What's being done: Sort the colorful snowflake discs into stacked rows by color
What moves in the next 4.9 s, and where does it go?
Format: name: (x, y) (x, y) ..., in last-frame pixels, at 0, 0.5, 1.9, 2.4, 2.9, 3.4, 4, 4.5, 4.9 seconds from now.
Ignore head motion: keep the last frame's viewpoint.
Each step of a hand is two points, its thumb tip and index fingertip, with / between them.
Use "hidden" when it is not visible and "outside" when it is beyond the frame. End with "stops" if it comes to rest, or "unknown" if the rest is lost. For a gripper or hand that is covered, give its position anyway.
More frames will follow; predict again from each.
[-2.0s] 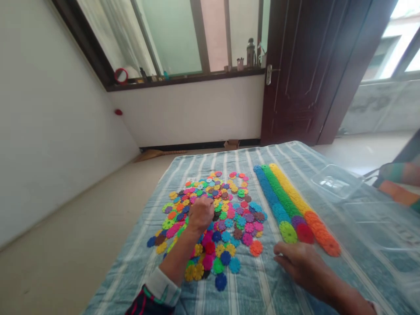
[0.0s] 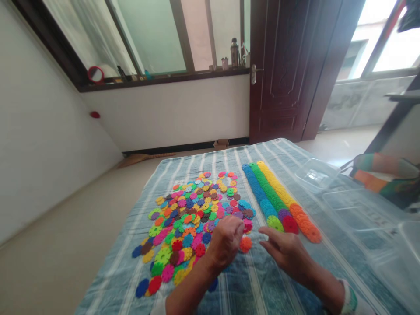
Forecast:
red snowflake disc: (247, 226) (270, 232) (291, 230) stops
purple snowflake disc: hidden hidden hidden hidden hidden hidden hidden (227, 229) (239, 237)
left hand: (240, 222)/(242, 231) (258, 240)/(262, 238) (204, 232)/(195, 225) (230, 246)/(230, 231) (214, 237)/(210, 230) (187, 230)/(187, 229) (177, 217)/(176, 224) (222, 224)/(220, 239) (235, 232)/(231, 248)
right hand: (263, 241)/(257, 236) (276, 230)/(278, 237) (262, 262)/(267, 272) (260, 266)/(259, 269) (260, 267)/(257, 267) (260, 267)/(257, 267) (259, 257)/(255, 260) unknown

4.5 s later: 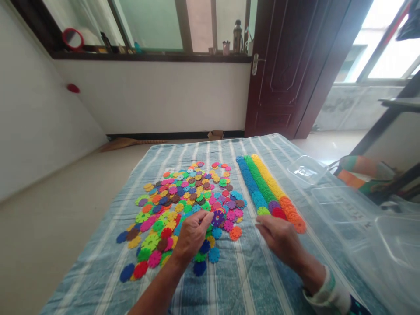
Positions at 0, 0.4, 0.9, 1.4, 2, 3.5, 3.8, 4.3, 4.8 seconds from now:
red snowflake disc: (279, 214) (279, 214) (279, 214) (281, 215) (281, 214) (280, 223) stops
purple snowflake disc: (219, 218) (229, 226) (236, 225) (271, 204) (274, 206) (274, 212) stops
left hand: (213, 213)/(210, 228) (226, 221)/(221, 237) (232, 219)/(229, 234) (269, 197)/(267, 202) (273, 200)/(274, 202) (193, 234)/(184, 223) (204, 241)/(199, 227) (203, 243)/(203, 230) (197, 234)/(200, 223)

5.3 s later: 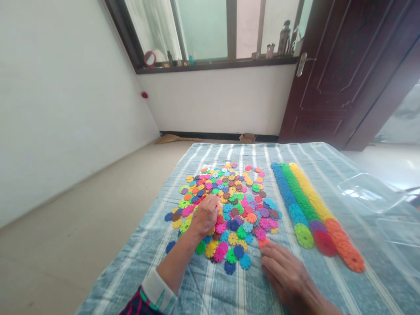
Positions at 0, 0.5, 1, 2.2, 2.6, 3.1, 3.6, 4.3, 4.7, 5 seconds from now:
lime green snowflake disc: hidden hidden hidden (207, 205) (251, 225) (280, 235) (302, 230) (302, 233) (302, 233) (305, 234)
orange snowflake disc: (216, 205) (216, 205) (216, 205) (216, 205) (216, 205) (216, 205) (216, 205) (219, 205) (219, 206) (250, 219)
left hand: (217, 205)/(221, 199) (187, 210)/(188, 214) (199, 215)/(198, 214) (203, 205)/(203, 204) (245, 225)/(247, 232) (265, 249)/(275, 252) (263, 248)/(269, 252) (218, 207)/(215, 205) (216, 200)/(214, 206) (245, 217)/(243, 224)
right hand: (269, 265)/(260, 266) (270, 269)/(262, 267) (270, 266)/(262, 267) (267, 257)/(264, 268) (271, 250)/(267, 246) (286, 237)/(282, 227) (312, 232)/(304, 232) (303, 234)/(300, 238) (301, 235)/(299, 239) (290, 244)/(285, 239)

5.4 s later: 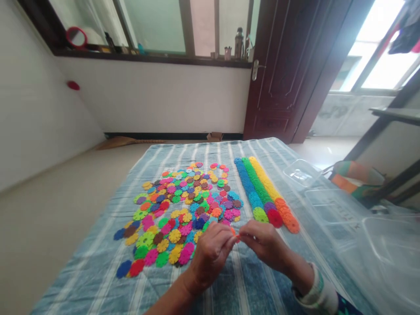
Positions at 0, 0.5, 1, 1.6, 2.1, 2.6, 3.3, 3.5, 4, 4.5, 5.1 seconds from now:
orange snowflake disc: (237, 237) (260, 225) (295, 220) (294, 222) (294, 226) (299, 232) stops
left hand: (237, 237)/(237, 241) (230, 237)/(232, 242) (231, 239)/(232, 241) (231, 237)/(232, 241) (230, 239)/(231, 245) (226, 239)/(225, 243) (211, 232)/(214, 232) (210, 227)/(212, 226) (181, 212)/(183, 210) (211, 222)/(214, 211) (210, 217)/(214, 207)
right hand: (241, 236)/(242, 244) (264, 221)/(266, 231) (301, 216)/(299, 222) (301, 217)/(300, 226) (303, 227)/(295, 220) (253, 234)/(249, 233) (226, 251)/(223, 255) (227, 250)/(222, 252) (227, 247)/(222, 248) (226, 245)/(222, 247) (226, 243)/(221, 246)

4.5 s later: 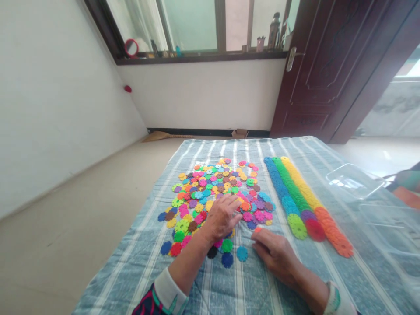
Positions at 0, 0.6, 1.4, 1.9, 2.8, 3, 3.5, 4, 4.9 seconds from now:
left hand: (240, 217)/(243, 207) (239, 212)/(243, 203) (258, 219)/(263, 209) (227, 196)/(226, 193) (250, 203)/(253, 200) (254, 207)/(257, 203) (249, 203)/(250, 200) (255, 202)/(253, 200) (243, 195)/(243, 198)
right hand: (257, 243)/(252, 245) (256, 241)/(251, 243) (255, 242)/(249, 242) (256, 241)/(252, 244) (255, 240)/(252, 243) (255, 239)/(251, 242) (255, 240)/(250, 241) (255, 240)/(251, 241) (260, 227)/(256, 232)

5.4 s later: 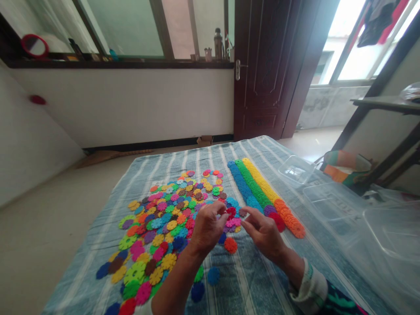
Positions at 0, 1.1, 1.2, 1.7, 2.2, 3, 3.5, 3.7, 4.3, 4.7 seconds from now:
red snowflake disc: (230, 213) (277, 220) (278, 221) (282, 233) stops
lime green snowflake disc: hidden hidden hidden hidden hidden hidden hidden hidden (140, 258) (187, 261)
left hand: (226, 214)/(227, 217) (239, 220)/(239, 226) (239, 220)/(238, 225) (207, 241)/(207, 240) (206, 255)/(196, 235) (202, 255)/(211, 242) (131, 267)/(131, 272) (135, 281)/(127, 286) (138, 259)/(137, 266) (180, 264)/(185, 268)
right hand: (243, 222)/(240, 212) (287, 218)/(282, 221) (288, 218)/(282, 221) (247, 247)/(250, 255) (236, 264)/(242, 272) (223, 275)/(228, 286) (180, 295)/(176, 297) (196, 257)/(191, 256) (197, 250)/(194, 254) (192, 259)/(188, 258)

